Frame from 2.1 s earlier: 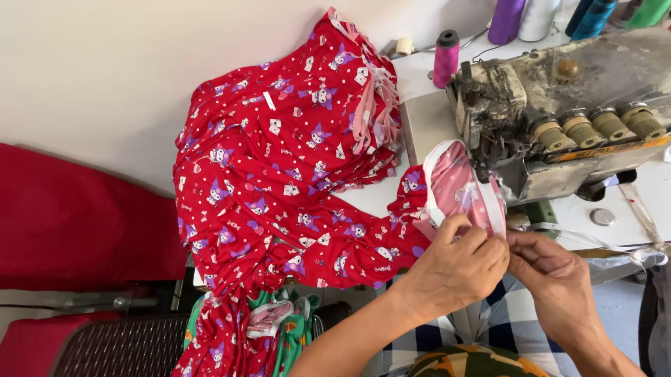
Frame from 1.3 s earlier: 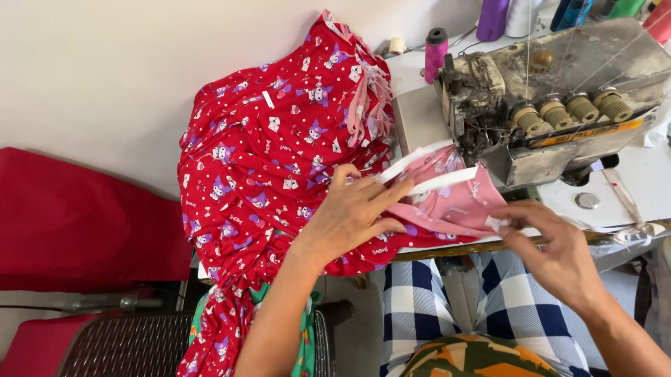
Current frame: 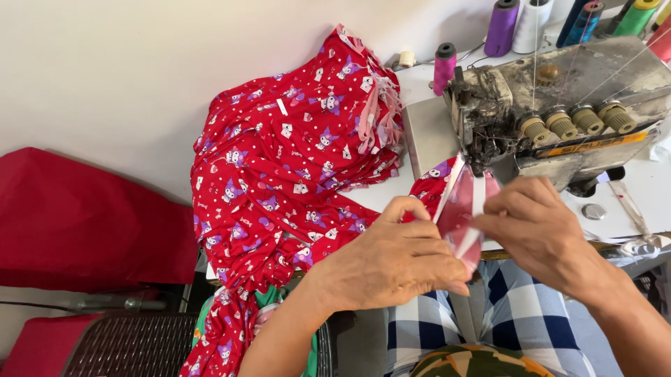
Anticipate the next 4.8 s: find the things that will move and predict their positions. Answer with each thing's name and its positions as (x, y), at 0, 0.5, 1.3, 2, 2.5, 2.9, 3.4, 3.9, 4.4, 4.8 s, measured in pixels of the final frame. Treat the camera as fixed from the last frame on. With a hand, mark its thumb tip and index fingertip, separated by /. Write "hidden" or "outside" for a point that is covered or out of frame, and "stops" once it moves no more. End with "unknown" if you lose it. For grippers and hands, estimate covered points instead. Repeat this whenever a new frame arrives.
red cartoon-print garment: (362, 225) (378, 227) (396, 204) (366, 224) (377, 247) (373, 232) (371, 230) (391, 221) (384, 221) (370, 229)
white elastic band loop: (477, 204) (492, 214) (486, 186) (473, 233) (479, 228) (486, 229) (490, 223) (482, 201) (475, 189) (483, 234)
left hand: (468, 289)/(465, 272) (456, 211)/(468, 201) (425, 170)/(437, 160) (436, 297)/(442, 306) outside (471, 308)/(482, 298) (441, 212)/(455, 208) (424, 168)/(433, 158) (438, 189)/(454, 159) (494, 309)/(473, 305)
right hand: (478, 229)/(468, 220) (518, 299)/(515, 271) (502, 233)/(496, 225) (493, 211)/(481, 198) (498, 264)/(475, 253) (508, 299)/(493, 289) (523, 322)/(510, 312) (499, 256)/(486, 243) (482, 221)/(472, 214) (491, 221)/(477, 210)

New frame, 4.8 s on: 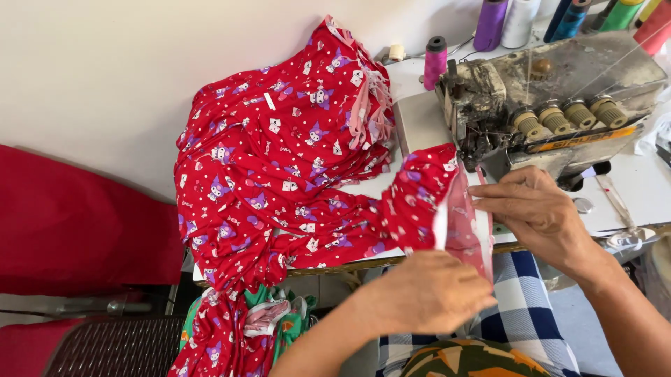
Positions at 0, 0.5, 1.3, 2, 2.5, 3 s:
red cartoon-print garment: (367, 222) (367, 226) (359, 213) (362, 194) (347, 218) (325, 236)
white elastic band loop: (482, 225) (486, 218) (481, 190) (454, 137) (426, 168) (422, 202)
dark blue thread snips: (665, 156) (665, 156) (665, 156) (665, 156) outside (594, 212)
left hand: (495, 300)/(473, 296) (470, 236)/(458, 224) (454, 203)/(472, 201) (435, 155)/(451, 148) (410, 193)/(419, 172) (404, 187)/(401, 186)
right hand: (489, 211)/(475, 201) (518, 293)/(500, 282) (498, 230)/(484, 230) (479, 206)/(476, 188) outside (564, 200)/(600, 186)

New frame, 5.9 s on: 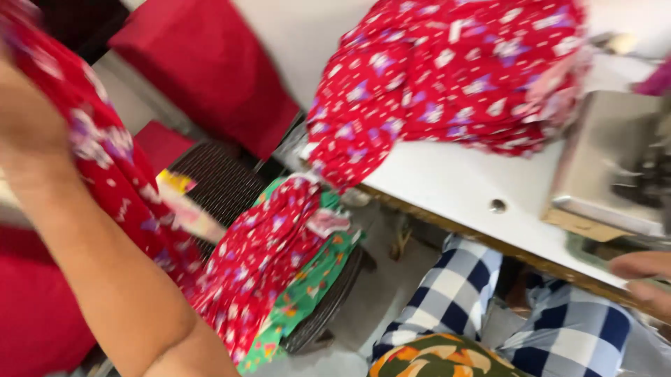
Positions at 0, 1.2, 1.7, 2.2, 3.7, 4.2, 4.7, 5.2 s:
red cartoon-print garment: (110, 173) (386, 177) stops
red cartoon-print garment: (446, 63) (504, 46) (468, 153) (534, 208) (558, 233) (517, 246) (505, 199) (520, 199)
left hand: outside/(40, 41) outside outside outside (654, 154)/(657, 141) (469, 250)/(468, 253) (442, 146)/(462, 80) (560, 155)/(561, 142)
right hand: (633, 286)/(616, 264) (584, 310)/(564, 283) (583, 174)/(642, 65) outside (634, 262)/(629, 259) (610, 299)/(607, 284) (609, 301)/(615, 289) outside

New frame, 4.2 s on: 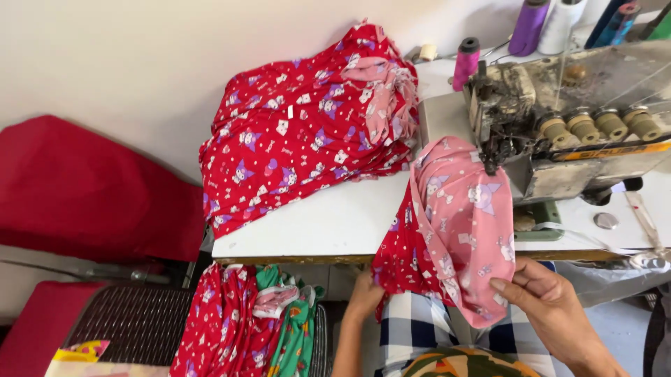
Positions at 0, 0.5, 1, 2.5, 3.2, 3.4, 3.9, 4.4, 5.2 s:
red cartoon-print garment: (425, 257) (395, 228) (410, 217) (382, 213) (382, 213) (382, 213) (382, 213) (380, 215) (386, 211)
white elastic band loop: hidden hidden hidden (501, 252) (519, 298) (516, 255) (502, 241) (497, 211) (509, 207)
left hand: (389, 281)/(389, 285) (301, 221)/(281, 165) (405, 177)/(402, 166) (504, 253)/(505, 247) (496, 258)/(479, 273) (518, 291)/(509, 230) (488, 250)/(493, 232) (502, 193)/(500, 185) (499, 180)/(500, 172)
right hand: (495, 285)/(488, 271) (495, 288)/(495, 274) outside (517, 293)/(522, 286) (521, 281)/(509, 273) (513, 271)/(511, 266) (530, 255)/(527, 267) (521, 226)/(532, 217) (516, 220)/(513, 240)

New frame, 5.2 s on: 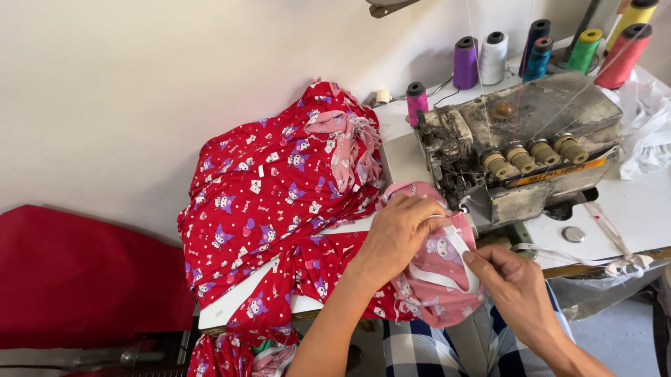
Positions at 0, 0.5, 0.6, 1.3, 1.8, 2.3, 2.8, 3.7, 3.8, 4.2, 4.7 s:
red cartoon-print garment: (346, 267) (342, 259) (342, 258) (349, 241) (360, 245) (351, 260) (341, 274) (322, 279) (325, 276) (320, 274) (313, 278)
white elastic band loop: (459, 246) (458, 225) (457, 224) (460, 226) (455, 214) (448, 220) (431, 232) (439, 274) (439, 269) (435, 260) (445, 261)
left hand: (443, 224)/(442, 216) (434, 195)/(429, 192) (435, 197)/(429, 196) (431, 195)/(428, 186) (419, 170)/(414, 165) (415, 170)/(411, 168) (408, 193)/(398, 182) (381, 284)/(387, 284) (376, 278)/(389, 282) (396, 304)/(405, 291) (394, 311)/(395, 305)
right hand: (470, 256)/(472, 276) (477, 246)/(485, 271) (476, 246)/(487, 272) (491, 258)/(508, 274) (468, 232)/(484, 241) (459, 234)/(478, 243) (438, 234)/(453, 237) (450, 336)/(443, 324) (449, 328)/(442, 313) (420, 313)/(418, 306) (446, 316)/(438, 305)

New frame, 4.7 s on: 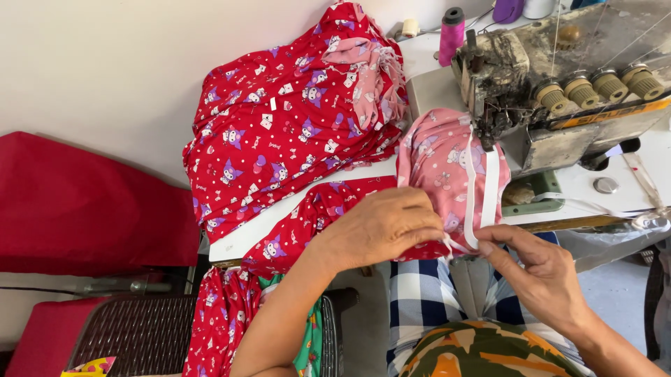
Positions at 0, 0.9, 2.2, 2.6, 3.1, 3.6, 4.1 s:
red cartoon-print garment: (351, 201) (401, 222) (358, 202) (363, 204) (366, 201) (372, 198) (374, 195)
white elastic band loop: (490, 194) (460, 178) (468, 196) (492, 195) (495, 192) (495, 191) (498, 186)
left hand: (441, 237)/(441, 232) (418, 199)/(416, 201) (439, 231)/(444, 235) (447, 226)/(455, 240) (454, 210)/(461, 213) (449, 198)/(460, 205) (462, 203)/(473, 209)
right hand: (485, 249)/(476, 238) (481, 238)/(481, 207) (479, 192)/(478, 181) (507, 249)/(502, 242) (513, 243)/(507, 245) (522, 246)/(503, 245) (536, 250)/(516, 242)

